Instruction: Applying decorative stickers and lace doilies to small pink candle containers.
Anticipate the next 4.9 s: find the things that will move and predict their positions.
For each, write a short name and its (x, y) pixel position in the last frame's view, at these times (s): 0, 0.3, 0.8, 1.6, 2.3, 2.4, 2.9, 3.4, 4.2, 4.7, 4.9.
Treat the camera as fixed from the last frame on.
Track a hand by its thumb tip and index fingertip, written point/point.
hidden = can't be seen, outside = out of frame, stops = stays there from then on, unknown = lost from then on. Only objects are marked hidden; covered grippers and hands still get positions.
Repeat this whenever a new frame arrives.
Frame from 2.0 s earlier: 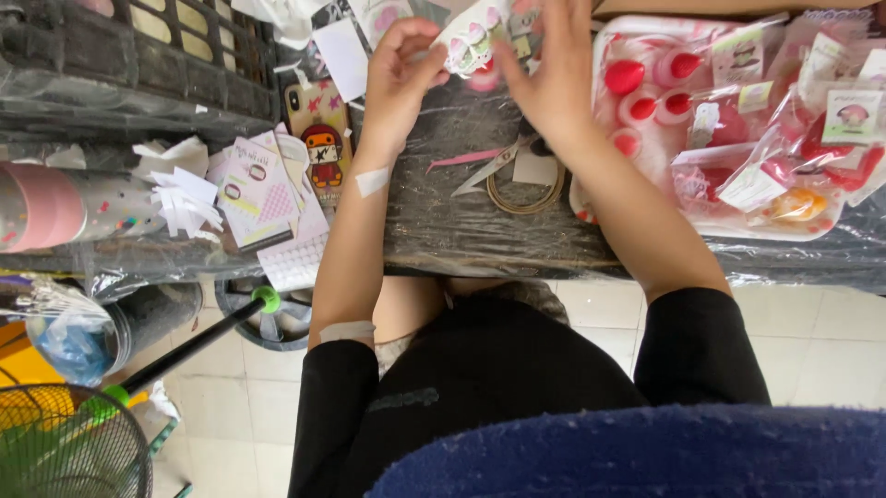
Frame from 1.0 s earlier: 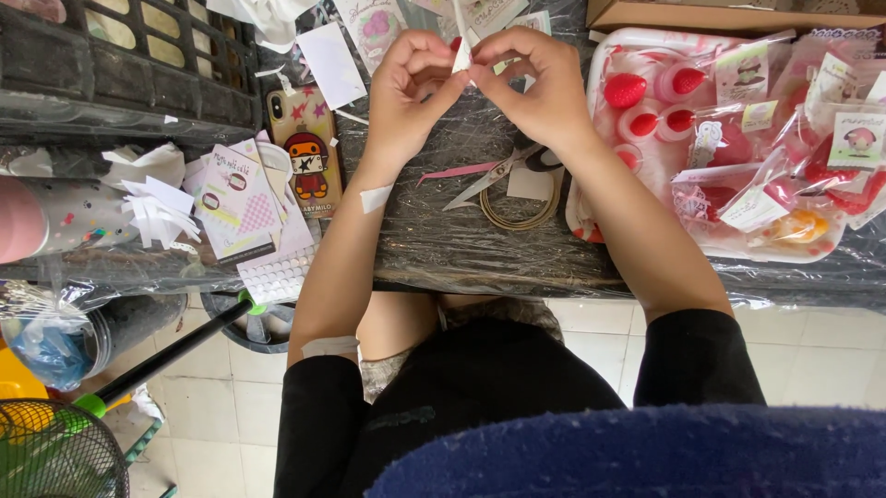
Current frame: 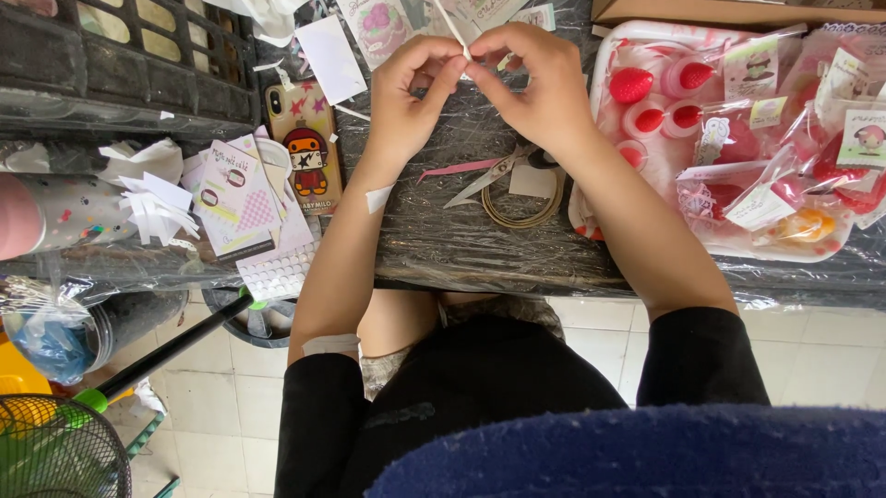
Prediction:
strawberry cake sticker: hidden hidden hidden (466, 63) (462, 60) (462, 60) (472, 49) stops
bagged pink container with lace doily topper: (457, 39) (458, 42) (460, 48) (462, 61) (457, 65) (456, 65) (461, 60) (455, 67) (450, 66) (445, 65) (443, 64)
left hand: (461, 63)/(462, 56) (467, 66)/(463, 59) (465, 68)/(460, 63) (457, 72)/(455, 68) (443, 62)/(443, 68) (450, 65)/(445, 63) (451, 62)/(431, 20) (437, 56)/(433, 46) (428, 54)/(427, 39) (419, 50)/(421, 37) (418, 50)/(417, 31)
right hand: (471, 67)/(478, 47) (479, 63)/(482, 54) (480, 58)/(482, 50) (481, 60)/(484, 54) (477, 67)/(481, 61) (475, 67)/(481, 60) (482, 57)/(486, 50) (491, 51)/(498, 46) (495, 49)/(498, 42) stops

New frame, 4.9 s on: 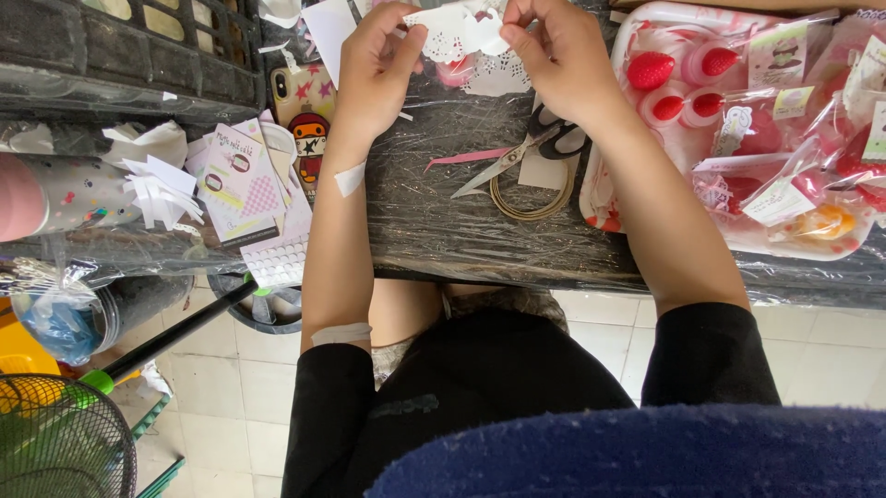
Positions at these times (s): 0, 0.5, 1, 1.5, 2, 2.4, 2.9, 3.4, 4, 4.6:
strawberry cake sticker: (486, 30) (490, 21) (500, 6) hidden hidden hidden (538, 98) (538, 109) (533, 115) (539, 118)
bagged pink container with lace doily topper: (450, 46) (431, 38) (400, 29) (390, 23) stops
black-handled scissors: (515, 154) (515, 154) (515, 154) (515, 154) (515, 154) (509, 146) (447, 126) (438, 120) stops
thin tape roll: (532, 184) (532, 184) (532, 184) (532, 184) (532, 184) (493, 185) (431, 172) stops
folded white lace doily: (497, 73) (497, 73) (497, 73) (497, 73) (497, 73) (497, 73) (497, 73) (525, 60) (511, 44) (512, 49)
left hand: (423, 32)/(423, 11) (399, 20)/(399, 1) (358, 0)/outside (352, 2)/outside (482, 79)/(489, 35) (499, 159)/(523, 123) (437, 143)/(450, 106) (498, 101)/(510, 72) (488, 80)/(494, 47) (361, 20)/(331, 4)
right hand: (506, 30)/(513, 27) (517, 20)/(522, 17) (535, 1)/(538, 3) outside outside/(637, 3) (635, 16)/(624, 9) (571, 120)/(575, 112) (569, 128)/(574, 118) (551, 144)/(557, 140) (606, 89)/(606, 76)

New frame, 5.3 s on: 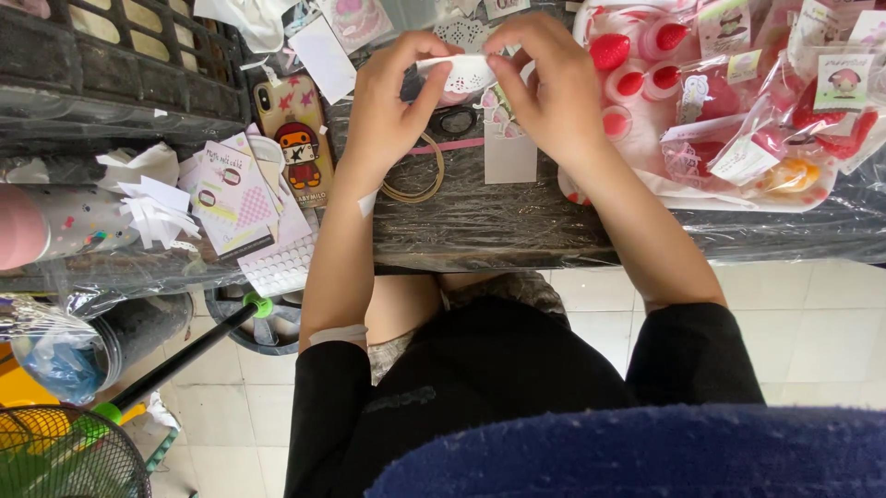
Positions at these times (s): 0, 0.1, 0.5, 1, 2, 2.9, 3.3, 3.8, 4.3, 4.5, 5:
bagged pink container with lace doily topper: (455, 77) (462, 80) (431, 125) (405, 156) (419, 153) (428, 157) (426, 161) (427, 168) stops
thin tape roll: (408, 166) (408, 166) (408, 166) (408, 166) (361, 160) (311, 111) (232, 100) (378, 81) (381, 95) stops
left hand: (446, 63)/(437, 54) (443, 64)/(437, 56) (416, 145)/(417, 137) (408, 191)/(402, 186) (378, 190)/(355, 188) (290, 120)/(286, 121) (196, 115)/(197, 116) (407, 121)/(395, 110) (426, 203)/(423, 192) (429, 212)/(422, 206) (429, 197)/(422, 197)
right hand: (494, 63)/(496, 45) (491, 67)/(492, 53) (468, 140)/(469, 130) (452, 182)/(457, 176) (465, 173)/(470, 169) (464, 181)/(467, 172) (463, 180)/(464, 172) (465, 190)/(465, 181) (467, 190)/(471, 185) stops

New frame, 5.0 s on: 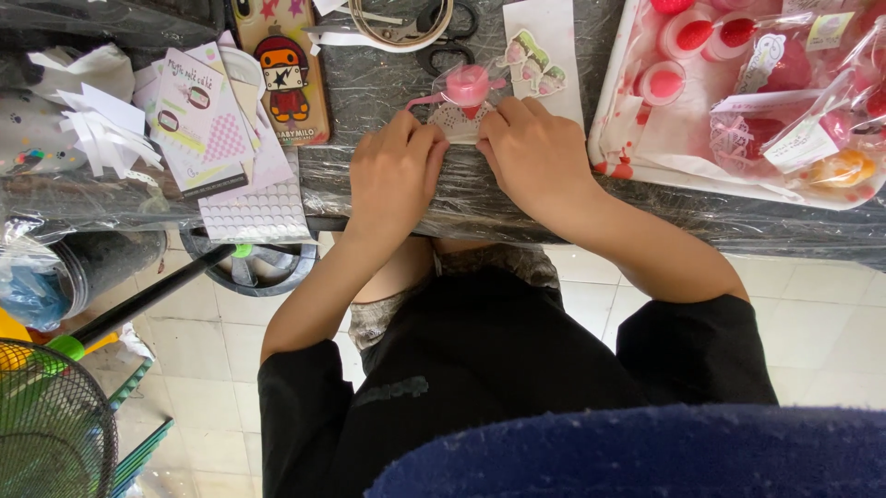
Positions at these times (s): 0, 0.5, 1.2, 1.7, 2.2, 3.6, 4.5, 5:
bagged pink container with lace doily topper: (464, 104) (465, 105) (469, 107) (465, 107) (466, 105) (479, 99) (513, 67) outside
white sticker backing sheet: (543, 58) (543, 58) (543, 58) (543, 58) (543, 58) hidden outside outside
left hand: (445, 144)/(436, 143) (445, 142)/(431, 147) (432, 142)/(406, 147) (441, 184)/(456, 145) (429, 182)/(445, 149) (436, 146)/(441, 121) (459, 44)/(456, 44) outside
right hand: (482, 146)/(493, 139) (489, 139)/(499, 143) (504, 138)/(523, 116) (502, 137)/(499, 135) (511, 149)/(482, 141) outside outside outside

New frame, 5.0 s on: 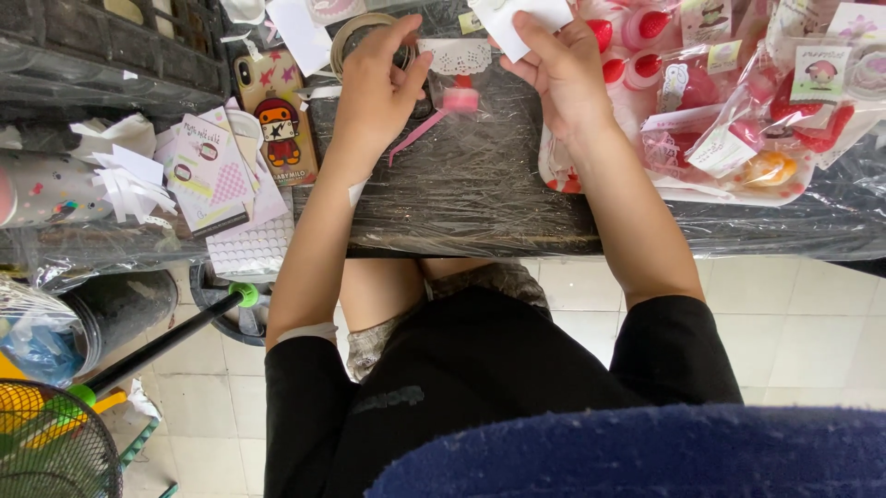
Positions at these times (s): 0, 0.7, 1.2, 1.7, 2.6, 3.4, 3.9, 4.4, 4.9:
strawberry cake sticker: hidden outside (459, 98) (495, 40) (474, 48) stops
bagged pink container with lace doily topper: (458, 75) (458, 75) (458, 75) (458, 75) (470, 65) stops
white sticker backing sheet: (521, 18) (529, 3) (591, 21) stops
left hand: (427, 51)/(416, 16) (423, 20)/(421, 25) (434, 58)/(435, 73) (430, 38)/(416, 26) (436, 25)/(443, 28) (431, 23)/(437, 27) stops
right hand: (525, 22)/(517, 5) (523, 23)/outside (557, 32)/outside (520, 41)/(529, 36) (505, 55)/(516, 33) (500, 57)/(527, 41) (499, 60)/(526, 46) stops

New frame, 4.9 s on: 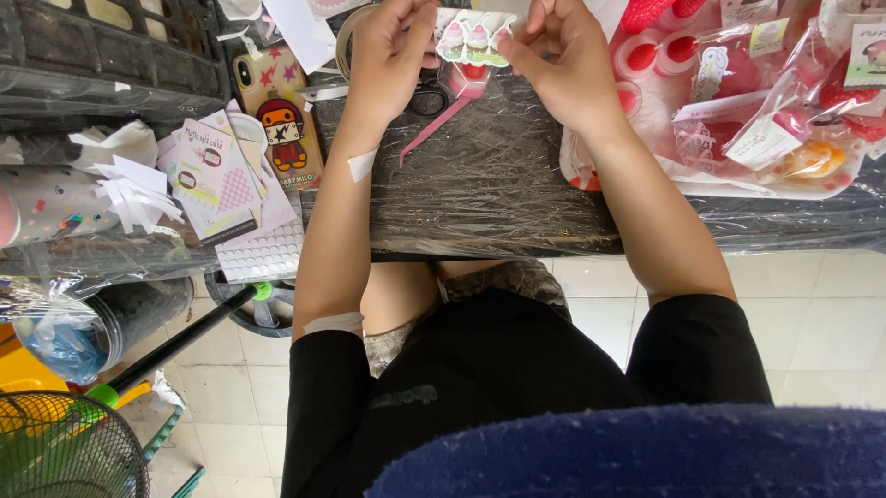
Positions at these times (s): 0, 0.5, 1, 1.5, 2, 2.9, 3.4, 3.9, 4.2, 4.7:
strawberry cake sticker: (473, 39) (474, 39) (477, 39) (477, 39) (476, 34) (473, 38) (478, 37) (476, 99) (466, 94) (455, 131)
bagged pink container with lace doily topper: (471, 55) (472, 55) (473, 56) (473, 54) (474, 52) (472, 53) (478, 49) (467, 96) (457, 69) (439, 51)
left hand: (430, 8)/(440, 4) (430, 9)/(441, 5) (449, 29)/(445, 13) (450, 33)/(442, 12) (448, 35)/(438, 22) (430, 15)/outside (435, 17)/(443, 7) (462, 41)/(469, 59) (449, 25)/(452, 46) (409, 2)/(401, 14)
right hand: (504, 43)/(533, 31) (505, 44)/(533, 32) (504, 44)/(532, 35) (503, 41)/(535, 30) (507, 35)/(542, 9) (517, 28)/outside (502, 41)/(530, 10) (482, 64)/(491, 46) (477, 77)/(486, 64) (488, 107)/(490, 103)

